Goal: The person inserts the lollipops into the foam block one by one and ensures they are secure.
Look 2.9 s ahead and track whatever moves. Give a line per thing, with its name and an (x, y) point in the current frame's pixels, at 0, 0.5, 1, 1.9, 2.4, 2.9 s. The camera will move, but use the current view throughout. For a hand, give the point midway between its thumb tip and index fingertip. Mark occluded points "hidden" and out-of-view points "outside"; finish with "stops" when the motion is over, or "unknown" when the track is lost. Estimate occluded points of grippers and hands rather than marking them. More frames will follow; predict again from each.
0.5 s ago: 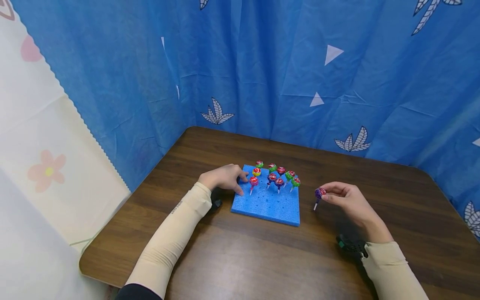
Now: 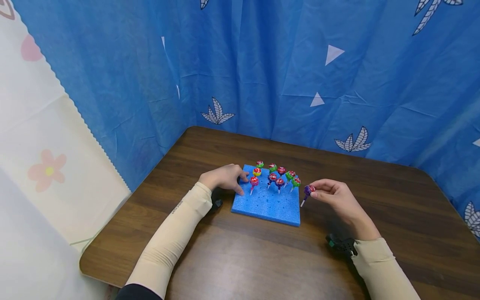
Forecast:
purple wrapped lollipop: (309, 191) (295, 187) (288, 187) (284, 189) (283, 190) hidden
right hand: (311, 192) (298, 187) (292, 187) (286, 191) (284, 193) unknown

